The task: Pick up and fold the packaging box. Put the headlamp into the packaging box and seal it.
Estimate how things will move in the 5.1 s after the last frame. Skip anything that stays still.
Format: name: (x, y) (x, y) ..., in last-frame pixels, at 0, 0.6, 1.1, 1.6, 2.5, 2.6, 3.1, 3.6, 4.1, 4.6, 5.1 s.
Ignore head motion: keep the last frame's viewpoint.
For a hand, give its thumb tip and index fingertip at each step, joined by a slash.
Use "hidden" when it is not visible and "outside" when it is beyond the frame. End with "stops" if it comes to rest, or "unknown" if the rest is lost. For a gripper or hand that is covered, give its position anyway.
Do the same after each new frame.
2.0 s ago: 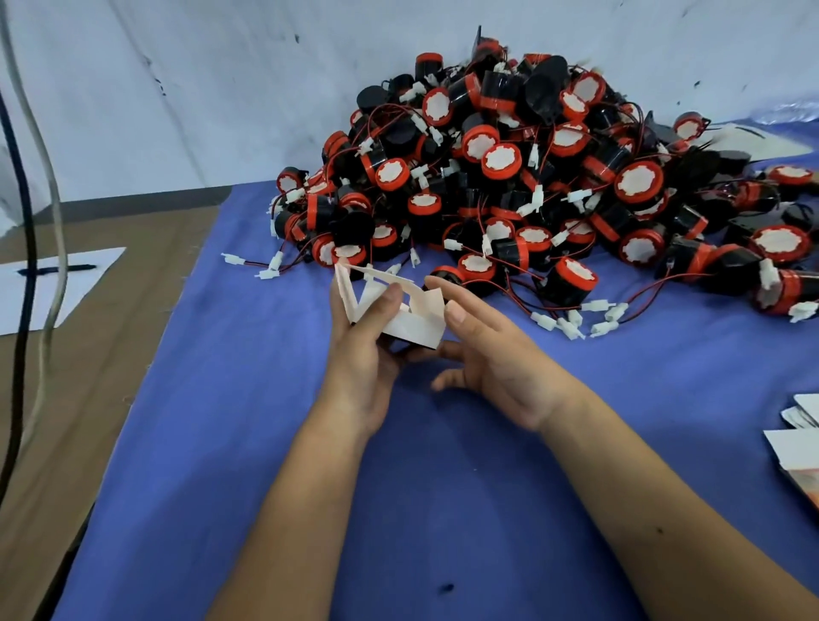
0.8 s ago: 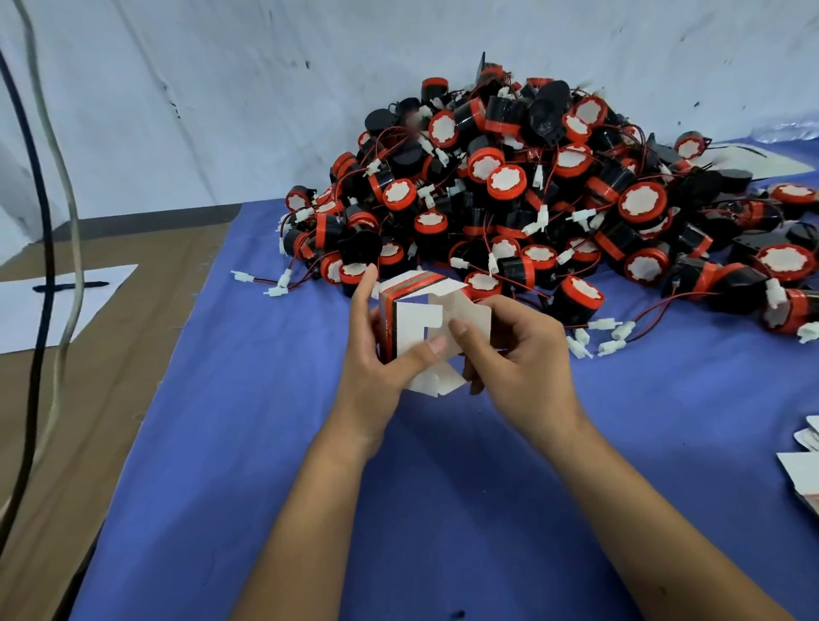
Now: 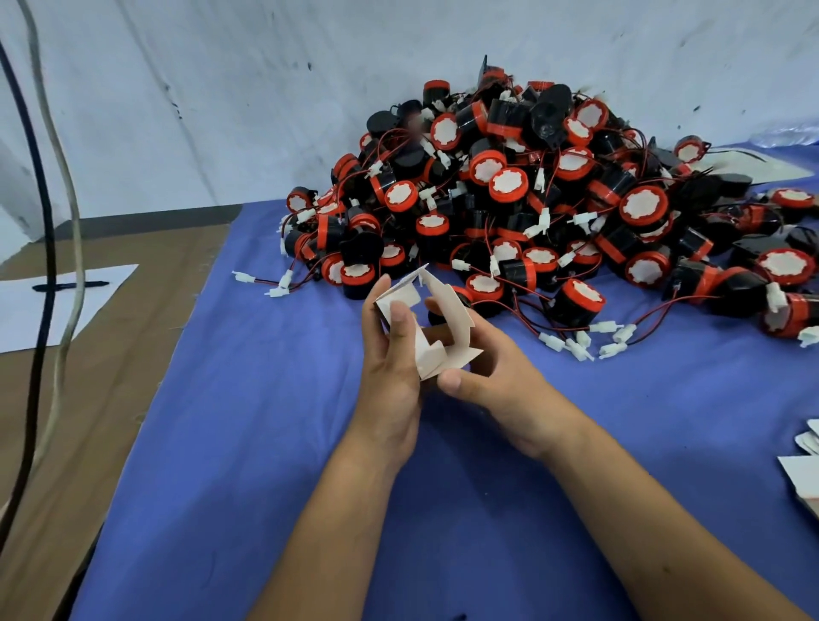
small red and white packaging box: (429, 327) (424, 334) (418, 334) (426, 336) (461, 347) (458, 345) (441, 338) (429, 332) (325, 333) (355, 336) (369, 348)
black and red headlamp with wire: (450, 301) (450, 301) (450, 301) (450, 301) (450, 301) (450, 301) (447, 297) (444, 293) (442, 291) (464, 281) (454, 381)
left hand: (401, 301)/(404, 285) (430, 329)/(421, 296) (361, 295)/(409, 295) (404, 299)/(421, 298) (464, 389)/(444, 290) (455, 381)/(439, 289) (450, 358)/(424, 281) (434, 332)/(427, 304) (297, 358)/(299, 344) (326, 348)/(330, 343) (336, 351)/(343, 345)
right hand: (425, 379)/(424, 307) (437, 357)/(435, 315) (432, 358)/(435, 304) (427, 364)/(441, 292) (453, 332)/(448, 318) (448, 334)/(446, 316) (455, 338)/(444, 308) (437, 379)/(410, 360) (384, 311)/(387, 309) (447, 331)/(448, 301) (442, 396)/(435, 327)

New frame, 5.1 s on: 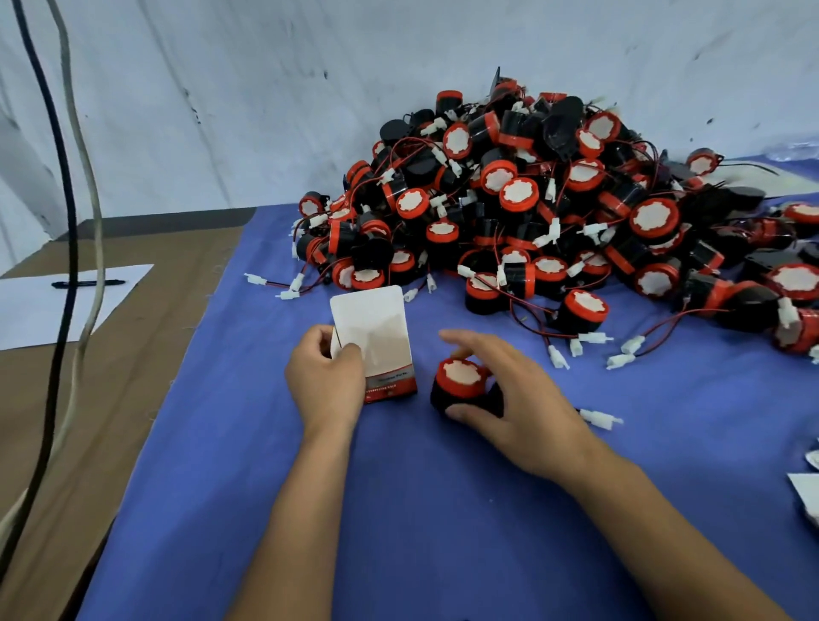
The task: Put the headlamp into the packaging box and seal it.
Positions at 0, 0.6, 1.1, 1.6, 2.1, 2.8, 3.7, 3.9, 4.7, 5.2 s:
small red and white packaging box: (377, 352) (435, 382) (454, 352) (478, 355) (480, 358) (482, 350) (491, 367) (499, 349) (482, 364) (464, 372)
black and red headlamp with wire: (462, 387) (440, 335) (455, 367) (476, 364) (484, 369) hidden hidden hidden (481, 368) hidden
left hand: (346, 354)/(352, 348) (427, 350)/(442, 337) (448, 355)/(443, 334) (478, 358)/(465, 350) (469, 361)/(479, 347) (476, 362)/(472, 369) (484, 359)/(487, 351) (512, 396)/(501, 350) (466, 383)/(468, 341) (438, 379)/(447, 353)
right hand: (449, 401)/(444, 333) (448, 361)/(441, 311) (447, 385)/(446, 346) (496, 345)/(494, 358) (500, 352)/(497, 341) (483, 357)/(466, 357) (482, 346)/(465, 354) (490, 351)/(483, 355) (496, 339)/(491, 331) (467, 393)/(458, 348)

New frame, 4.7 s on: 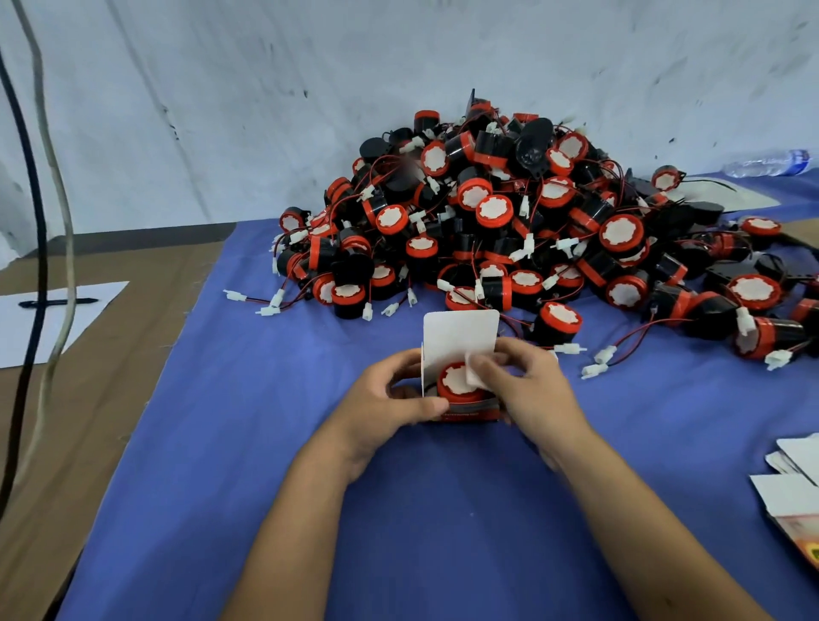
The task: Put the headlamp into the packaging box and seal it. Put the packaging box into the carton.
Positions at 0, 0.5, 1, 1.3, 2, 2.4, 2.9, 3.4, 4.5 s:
small red and white packaging box: (461, 378) (443, 385) (443, 387) (444, 391) (436, 380) (446, 377) (446, 377) (488, 390) hidden
left hand: (445, 397)/(447, 355) (418, 393)/(427, 367) (441, 404)/(428, 387) (439, 422)/(431, 349) (423, 381)/(424, 367) (434, 398)/(426, 376) (432, 397)/(439, 380) (463, 411)/(476, 398) outside
right hand: (474, 353)/(469, 344) (447, 406)/(437, 362) (440, 408)/(443, 378) (451, 374)/(444, 357) (458, 381)/(451, 371) (480, 400)/(460, 362) (479, 396)/(475, 394) (508, 407)/(490, 380) outside

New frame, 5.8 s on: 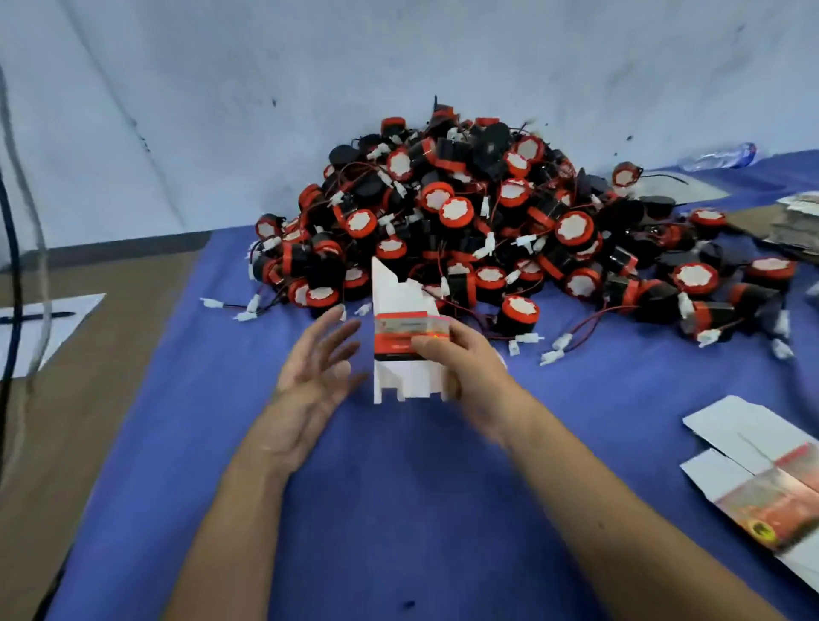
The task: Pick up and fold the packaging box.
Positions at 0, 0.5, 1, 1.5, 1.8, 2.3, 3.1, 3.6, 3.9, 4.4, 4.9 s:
small red and white packaging box: (409, 339) (393, 361) (388, 363) (390, 355) (397, 351) (356, 350) (407, 352) (424, 350) (410, 351) (422, 364) (419, 366)
left hand: (352, 360)/(342, 315) (420, 394)/(350, 286) (392, 384)/(372, 294) (399, 334)/(382, 308) (358, 317)/(379, 299) (336, 337)/(334, 326) (413, 371)/(396, 313) (415, 376)/(410, 316) (415, 377)/(395, 314) (432, 383)/(413, 321) (426, 380)/(409, 327)
right hand: (405, 350)/(404, 327) (403, 356)/(382, 356) (389, 358)/(377, 351) (393, 358)/(397, 355) (400, 382)/(401, 351) (363, 376)/(359, 350) (406, 353)/(399, 330) (423, 345)/(413, 333) (416, 361)/(413, 338) (431, 378)/(409, 332) (412, 380)/(405, 341)

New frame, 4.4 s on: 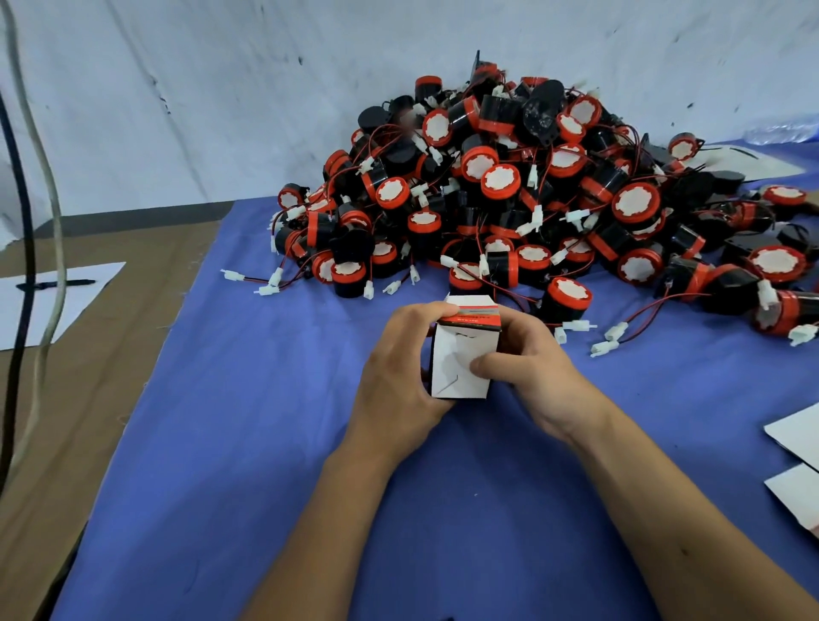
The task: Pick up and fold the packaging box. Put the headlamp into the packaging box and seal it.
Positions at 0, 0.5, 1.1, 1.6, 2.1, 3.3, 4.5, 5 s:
small red and white packaging box: (465, 350) (461, 351) (360, 304) (265, 314) (328, 309) (460, 349) (452, 355) (448, 352)
black and red headlamp with wire: hidden hidden hidden (342, 246) (498, 322) (413, 336) (446, 357) (447, 355)
left hand: (474, 371)/(457, 300) (467, 367)/(451, 306) (355, 287)/(347, 302) (231, 305)/(251, 331) (292, 302)/(303, 321) (428, 378)/(437, 363) (428, 345)/(428, 323) (453, 343)/(435, 326)
right hand: (473, 365)/(450, 313) (453, 367)/(445, 323) (389, 344)/(370, 336) (336, 300)/(328, 245) (484, 331)/(503, 297) (392, 367)/(423, 307) (497, 329)/(514, 321) (476, 340)/(454, 319)

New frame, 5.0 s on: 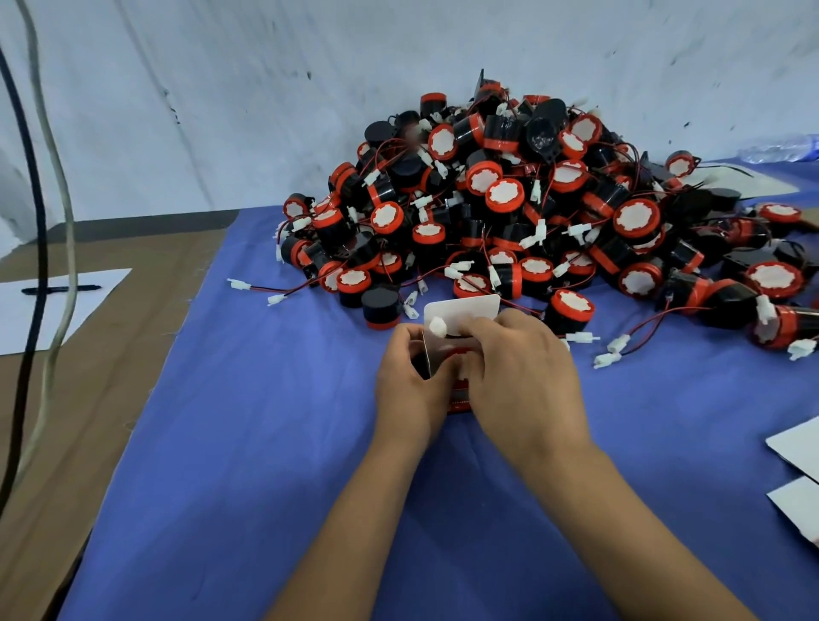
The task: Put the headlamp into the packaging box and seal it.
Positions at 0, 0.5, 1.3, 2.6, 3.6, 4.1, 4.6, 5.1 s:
small red and white packaging box: (454, 362) (453, 348) (458, 346) (477, 359) (461, 353) (459, 368) (448, 375) (448, 373)
left hand: (459, 353)/(441, 337) (455, 355)/(441, 351) (459, 362)/(443, 363) (484, 384)/(474, 352) (452, 391)/(444, 336) (431, 357)/(442, 340) (420, 360)/(434, 366) (446, 388)/(432, 369)
right hand: (482, 350)/(461, 330) (468, 384)/(447, 369) (431, 330)/(431, 367) (457, 342)/(460, 351) (505, 306)/(504, 309) (466, 347)/(453, 330) (455, 364)/(445, 356) (452, 387)/(449, 360)

